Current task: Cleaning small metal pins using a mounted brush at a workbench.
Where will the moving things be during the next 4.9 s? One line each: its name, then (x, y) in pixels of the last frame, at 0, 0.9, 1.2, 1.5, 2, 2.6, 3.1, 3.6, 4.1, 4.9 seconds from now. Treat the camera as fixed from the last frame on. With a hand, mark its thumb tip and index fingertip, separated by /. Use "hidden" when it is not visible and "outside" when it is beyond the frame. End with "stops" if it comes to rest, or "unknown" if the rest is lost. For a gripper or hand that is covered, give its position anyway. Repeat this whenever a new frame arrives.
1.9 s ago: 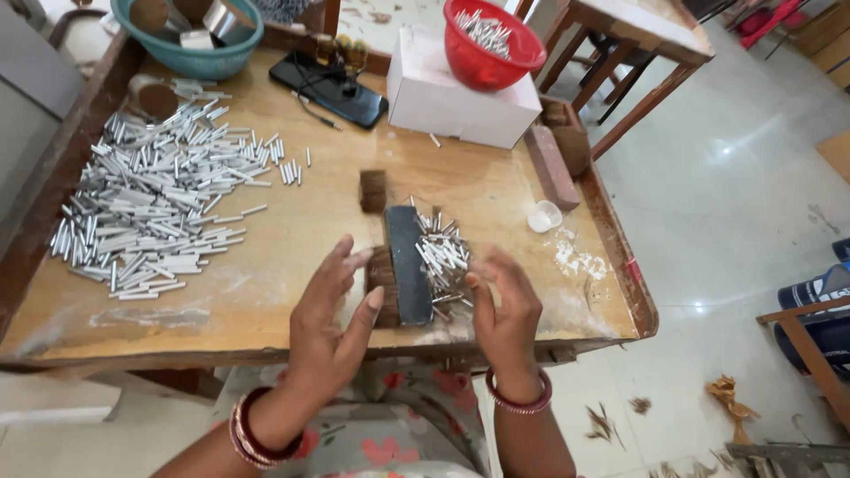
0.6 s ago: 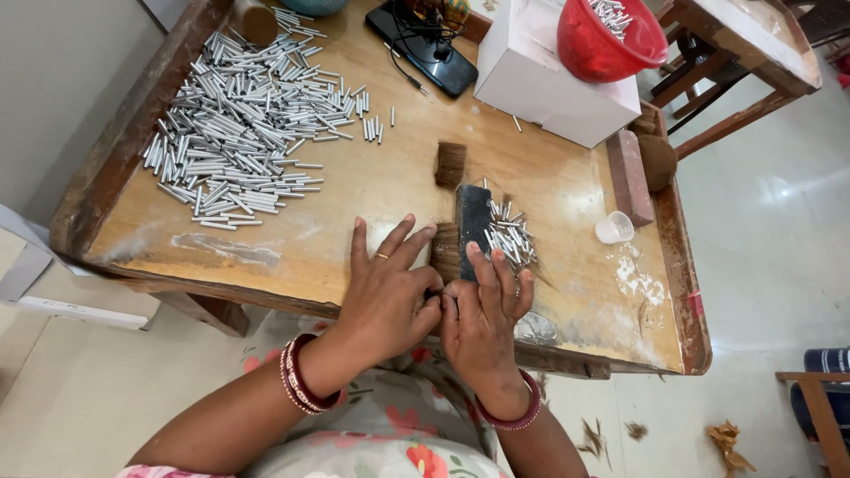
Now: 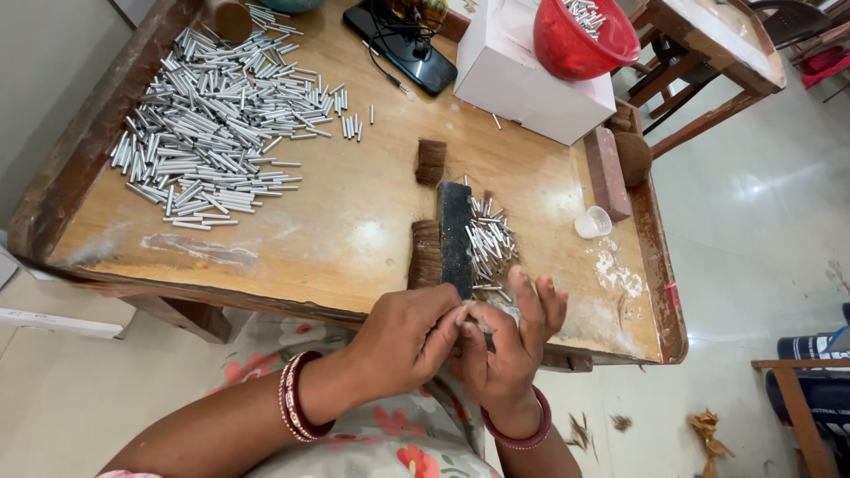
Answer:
small silver metal tube: hidden hidden hidden hidden (477, 296) (482, 313) (486, 318) (487, 324) (484, 325) hidden
small tuft of brown bristles: (467, 316) (469, 317) (519, 319) (514, 314) (502, 314) (500, 327) (495, 325) (492, 329) hidden hidden
left hand: (465, 312)/(450, 319) (457, 309)/(448, 321) (290, 152)/(294, 145) (285, 151)/(286, 149) (472, 290)/(473, 287) (466, 299)/(470, 302) (470, 313)/(476, 307) (477, 320)/(480, 320) (473, 323)/(472, 329) (455, 296)/(438, 227)
right hand: (471, 316)/(476, 305) (469, 317)/(474, 315) (507, 316)/(507, 309) (503, 309)/(505, 304) (502, 321)/(496, 313) (496, 323)/(508, 321) (495, 325)/(510, 325) (492, 323)/(500, 321) (485, 324)/(494, 327) (465, 303)/(473, 289)

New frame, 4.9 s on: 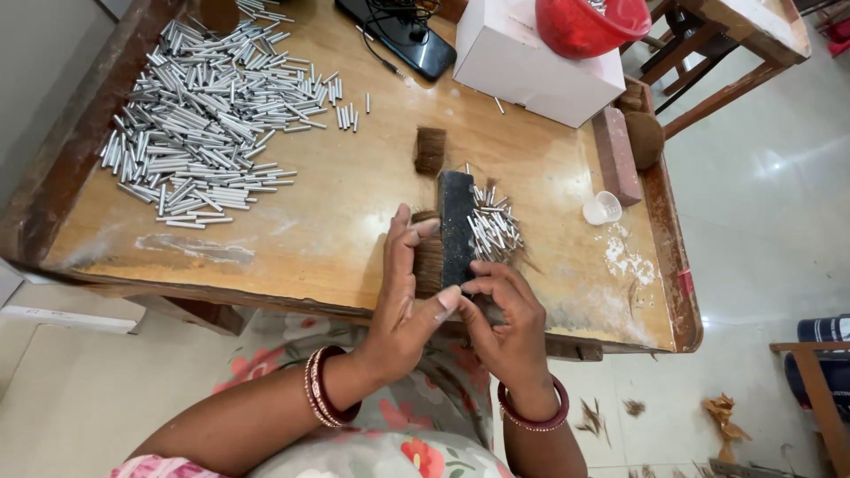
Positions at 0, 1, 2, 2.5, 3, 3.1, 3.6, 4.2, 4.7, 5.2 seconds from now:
small silver metal tube: hidden hidden hidden hidden (484, 301) (483, 304) (481, 309) (483, 315) (478, 325) hidden
left hand: (449, 293)/(431, 222) (421, 297)/(420, 273) (377, 200)/(375, 196) (276, 129)/(278, 118) (469, 289)/(473, 292) (466, 290)/(470, 293) (463, 294)/(467, 298) (464, 309)/(468, 307) (465, 321)/(470, 319) (436, 303)/(444, 219)
right hand: (462, 299)/(470, 285) (471, 291)/(475, 285) (497, 314)/(499, 307) (509, 308)/(511, 303) (509, 319)/(504, 311) (506, 321)/(505, 310) (488, 319)/(504, 317) (482, 330)/(506, 320) (483, 323)/(492, 322) (469, 294)/(479, 278)

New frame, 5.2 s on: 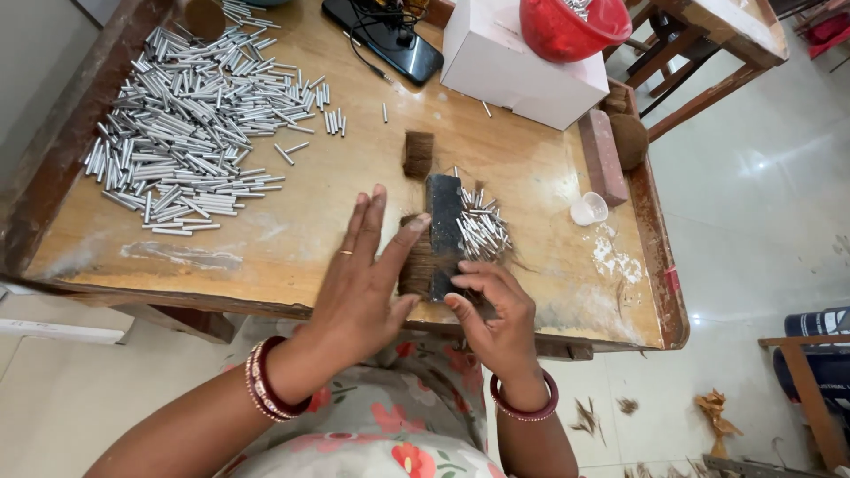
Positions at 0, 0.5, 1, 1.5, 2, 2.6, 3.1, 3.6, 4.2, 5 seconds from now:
small silver metal tube: (296, 147) (296, 147) (296, 147) (296, 147) (296, 147) (296, 147) (371, 221) (466, 313) (466, 320) (464, 334)
small tuft of brown bristles: hidden hidden hidden (453, 309) (418, 284) (468, 324) (496, 320) (494, 323) (474, 328) hidden
left hand: (417, 305)/(421, 221) (369, 264)/(348, 213) (403, 299)/(396, 290) (446, 315)/(430, 318) (409, 292)/(404, 298) (432, 305)/(422, 302) (342, 172)/(344, 164) (453, 300)/(457, 302) (456, 316)/(459, 314) (452, 326)/(453, 330)
right hand: (449, 296)/(459, 279) (412, 295)/(415, 287) (418, 294)/(423, 288) (454, 316)/(463, 314) (474, 329)/(479, 313) (459, 320)/(462, 314) (486, 317)/(488, 311) (495, 330)/(493, 320) (465, 329)/(478, 320) (468, 328)/(478, 327)

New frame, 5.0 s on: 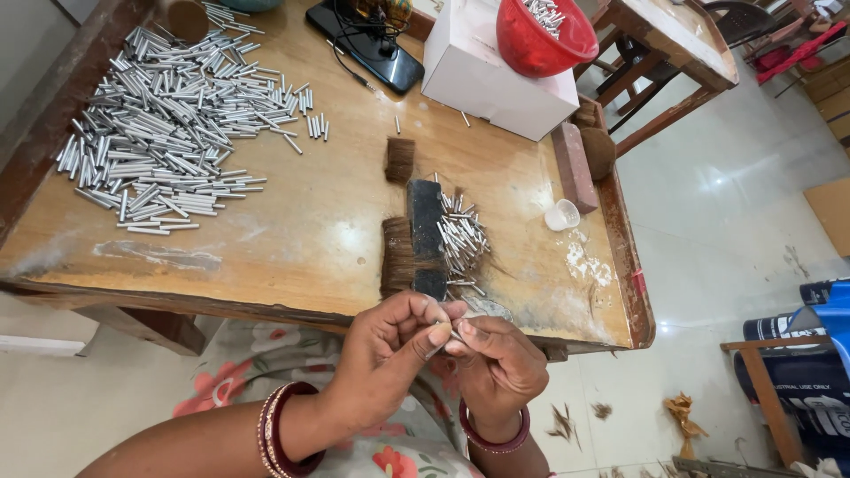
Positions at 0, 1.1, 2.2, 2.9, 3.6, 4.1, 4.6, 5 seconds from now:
small tuft of brown bristles: hidden hidden hidden hidden hidden hidden (447, 324) (474, 316)
left hand: (442, 328)/(442, 331) (395, 307)/(404, 235) (443, 291)/(410, 216) (401, 260)/(412, 209) (388, 299)/(387, 272) (405, 312)/(393, 280) (438, 319)/(430, 321) (378, 242)/(382, 233)
right hand: (457, 330)/(466, 329) (449, 284)/(457, 264) (445, 310)/(447, 297) (421, 306)/(422, 268) (405, 286)/(409, 282) (447, 306)/(450, 300) (440, 330)/(448, 310) (462, 314)/(464, 307)

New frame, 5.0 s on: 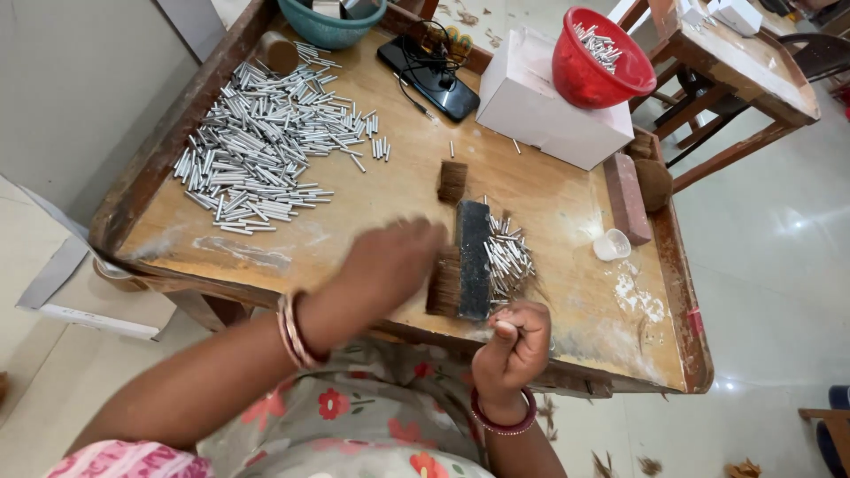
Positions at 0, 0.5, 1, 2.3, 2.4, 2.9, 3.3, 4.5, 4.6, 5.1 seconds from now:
small silver metal tube: (357, 163) (415, 223) (497, 308) (500, 335) (497, 335) (497, 338) (514, 282) hidden hidden hidden
small tuft of brown bristles: (515, 327) (537, 323) (521, 326) (506, 346) hidden hidden hidden hidden hidden hidden
left hand: (428, 250)/(433, 242) (348, 155)/(350, 147) (492, 301)/(494, 304) (486, 330)/(483, 334) (484, 331)/(485, 336) (481, 336)/(482, 341) (465, 302)/(463, 258) (444, 311)/(440, 299) (443, 312)/(439, 301) (478, 327)/(470, 331)
right hand: (504, 323)/(506, 319) (523, 319)/(523, 314) (523, 330)/(516, 326) (503, 338)/(513, 337) (491, 344)/(505, 337) (497, 340)/(507, 342) (520, 286)/(526, 280) (456, 303)/(461, 298) (468, 303)/(470, 298) (489, 337)/(492, 315)

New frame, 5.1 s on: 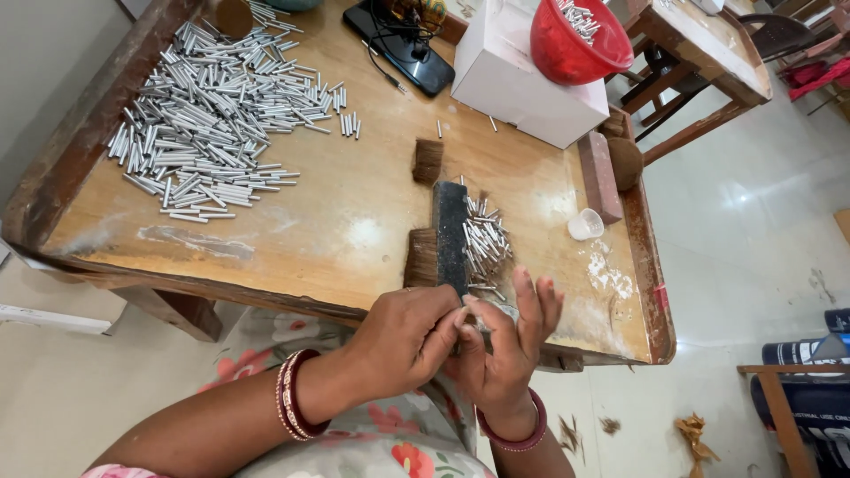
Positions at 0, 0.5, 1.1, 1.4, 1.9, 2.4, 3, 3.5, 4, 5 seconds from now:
small silver metal tube: hidden hidden hidden hidden (474, 301) (474, 313) (473, 318) (473, 323) hidden hidden
small tuft of brown bristles: (469, 316) (465, 323) (505, 327) (512, 323) (497, 315) (488, 325) (484, 327) hidden hidden hidden
left hand: (459, 315)/(450, 320) (452, 317)/(441, 323) (336, 182)/(344, 170) (316, 122)/(316, 113) (459, 291)/(462, 293) (457, 299)/(462, 301) (458, 314)/(459, 313) (458, 321)/(464, 316) (436, 307)/(434, 220) (412, 295)/(410, 288)
right hand: (470, 324)/(472, 301) (464, 345)/(473, 303) (495, 321)/(495, 314) (500, 316)/(503, 309) (500, 321)/(492, 316) (484, 318)/(495, 321) (470, 334)/(496, 320) (471, 323)/(483, 321) (462, 299)/(469, 289) (441, 288)/(444, 284)

